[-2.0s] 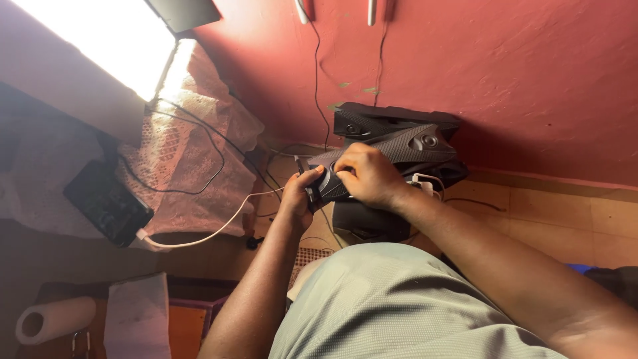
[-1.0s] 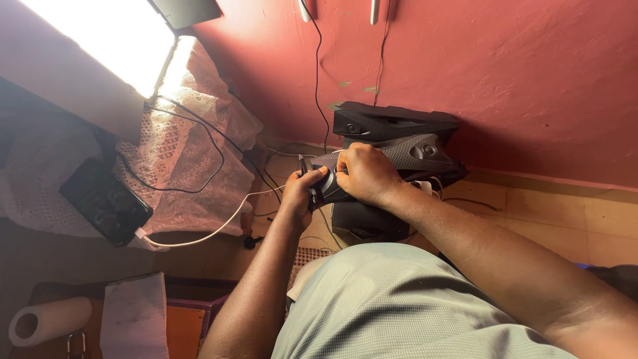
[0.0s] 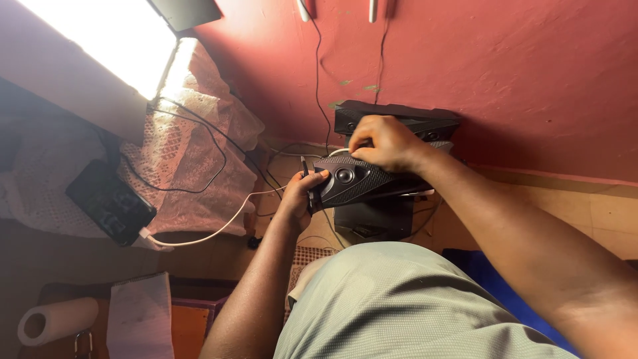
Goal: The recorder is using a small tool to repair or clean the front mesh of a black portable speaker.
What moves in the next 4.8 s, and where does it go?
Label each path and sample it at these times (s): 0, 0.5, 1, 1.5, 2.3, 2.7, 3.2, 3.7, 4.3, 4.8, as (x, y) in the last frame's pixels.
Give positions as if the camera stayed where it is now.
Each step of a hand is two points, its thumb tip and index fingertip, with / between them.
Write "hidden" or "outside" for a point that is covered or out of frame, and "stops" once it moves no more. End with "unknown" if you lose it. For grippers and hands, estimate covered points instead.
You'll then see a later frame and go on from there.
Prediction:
black textured speaker: (384, 170) (388, 178) (388, 175) (382, 162) (384, 157) (378, 151) (384, 157) (386, 160) (385, 157) (385, 167)
right hand: (357, 155)/(354, 150) (345, 168)/(341, 165) (355, 168)/(354, 165) (350, 177)/(355, 172) (349, 164)/(348, 164) (342, 156)/(343, 154) (346, 169)/(343, 169) (355, 151)/(352, 148) (352, 169)/(346, 164) (355, 173)/(348, 172)

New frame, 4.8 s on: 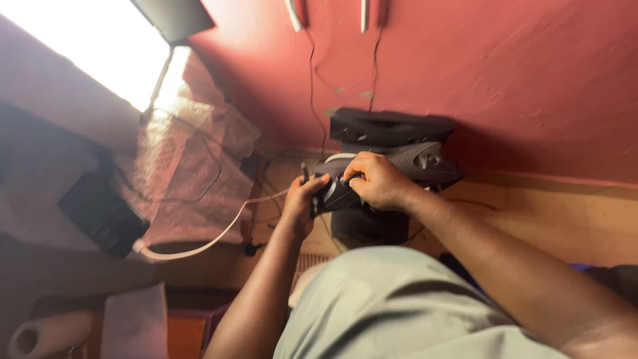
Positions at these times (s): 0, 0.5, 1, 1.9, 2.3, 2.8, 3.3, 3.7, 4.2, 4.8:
black textured speaker: (385, 175) (385, 170) (387, 168) (381, 159) (383, 158) (383, 160) (383, 160) (387, 169) (390, 178) (392, 184)
left hand: (325, 174)/(320, 175) (323, 176)/(318, 178) (323, 177)/(324, 178) (314, 172)/(322, 176) (320, 173)/(328, 174) (317, 175)/(326, 176) (316, 172)/(325, 176) (321, 181)/(311, 177) (322, 190)/(313, 181) (323, 193)/(320, 183)
right hand: (355, 181)/(348, 181) (345, 188)/(337, 188) (341, 181)/(334, 182) (342, 167)/(338, 165) (334, 212)/(323, 211) (337, 194)/(330, 193) (344, 177)/(340, 173) (365, 170)/(358, 166) (333, 182)/(326, 180) (344, 185)/(333, 184)

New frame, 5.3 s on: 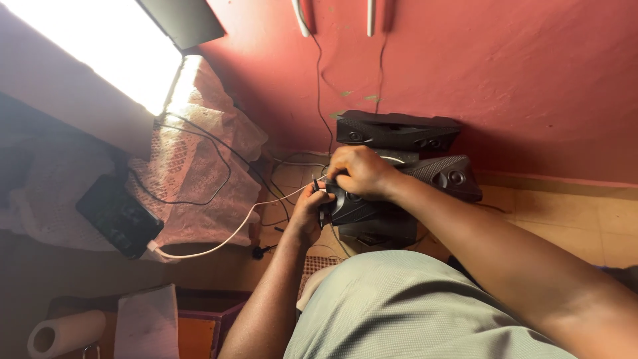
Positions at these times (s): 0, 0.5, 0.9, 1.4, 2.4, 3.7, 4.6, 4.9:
black textured speaker: (399, 186) (399, 186) (402, 180) (402, 182) (391, 165) (394, 170) stops
small thin black tool: (318, 194) (319, 195) (318, 192) (319, 189) (309, 184) (311, 185) stops
left hand: (327, 192)/(326, 184) (331, 193)/(331, 188) (321, 192)/(329, 187) (323, 190)/(328, 190) (315, 182)/(319, 181) (318, 184)/(324, 182) stops
right hand: (342, 177)/(333, 175) (334, 184)/(328, 183) (335, 201)/(325, 190) (345, 228)/(332, 231) (342, 196)/(335, 193) (363, 184)/(349, 175) (365, 180)/(353, 183) (367, 166)/(353, 167)

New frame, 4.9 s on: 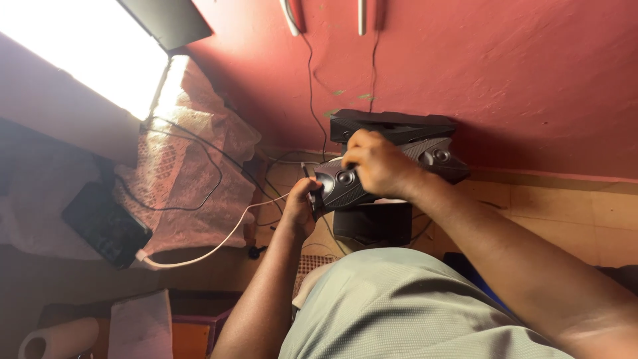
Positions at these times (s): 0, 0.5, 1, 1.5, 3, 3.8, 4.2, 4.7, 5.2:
black textured speaker: (390, 170) (389, 169) (387, 170) (382, 162) (381, 160) (380, 160) (379, 160) (380, 160) (373, 148)
small thin black tool: (309, 182) (307, 183) (307, 184) (302, 183) (302, 183) (302, 182) (302, 181) (303, 182) (296, 181)
left hand: (316, 181)/(320, 180) (314, 182)/(319, 180) (313, 183)/(318, 180) (309, 181)/(317, 179) (309, 180)/(319, 177) (310, 181)/(319, 178) (307, 179)/(316, 179) (310, 180)/(318, 180) (302, 175)/(312, 175)
right hand: (361, 164)/(347, 166) (358, 176)/(348, 179) (346, 183)/(336, 181) (347, 186)/(337, 186) (351, 192)/(340, 185) (352, 172)/(342, 174) (334, 201)/(321, 200) (337, 185)/(329, 183) (337, 196)/(327, 192)

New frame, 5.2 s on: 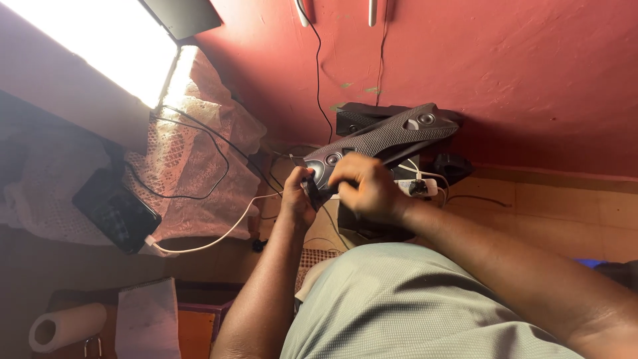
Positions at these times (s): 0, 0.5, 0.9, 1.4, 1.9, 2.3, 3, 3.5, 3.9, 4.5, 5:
black textured speaker: (379, 144) (385, 146) (385, 148) (383, 147) (382, 154) (386, 161) (388, 159) (386, 152) stops
right hand: (342, 190)/(333, 186) (340, 203)/(330, 201) (365, 168)/(358, 164) (372, 156)/(369, 152) (353, 180)/(345, 176) (359, 168)/(353, 168) (332, 210)/(326, 205) (335, 200)/(328, 196) (353, 171)/(347, 166) (356, 169)/(351, 164) (336, 212)/(325, 210)

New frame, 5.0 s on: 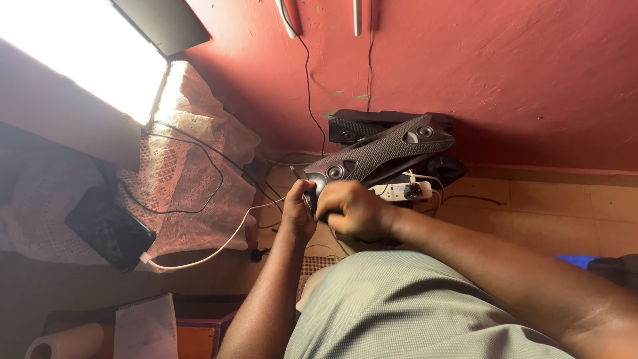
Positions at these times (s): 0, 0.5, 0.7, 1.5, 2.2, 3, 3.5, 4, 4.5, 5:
black textured speaker: (378, 156) (382, 156) (383, 156) (386, 165) (387, 174) (391, 177) (386, 164) (387, 165) (389, 167) (394, 171)
small thin black tool: (301, 185) (304, 184) (306, 184) (306, 189) (311, 196) (316, 199) (304, 194) (305, 193) (307, 192) (311, 193)
left hand: (307, 182)/(311, 185) (311, 181)/(320, 180) (312, 182)/(319, 183) (314, 186)/(314, 178) (320, 195)/(315, 180) (330, 196)/(332, 183) (318, 191)/(324, 180) (318, 190)/(322, 182) (319, 192)/(321, 184) (323, 194)/(326, 187)
right hand: (333, 216)/(322, 215) (332, 184)/(329, 182) (331, 208)/(320, 205) (363, 179)/(356, 141) (367, 186)/(352, 164) (370, 187)/(356, 166) (337, 173)/(344, 164) (346, 175)/(336, 172) (327, 180)/(311, 178) (330, 181)/(321, 182)

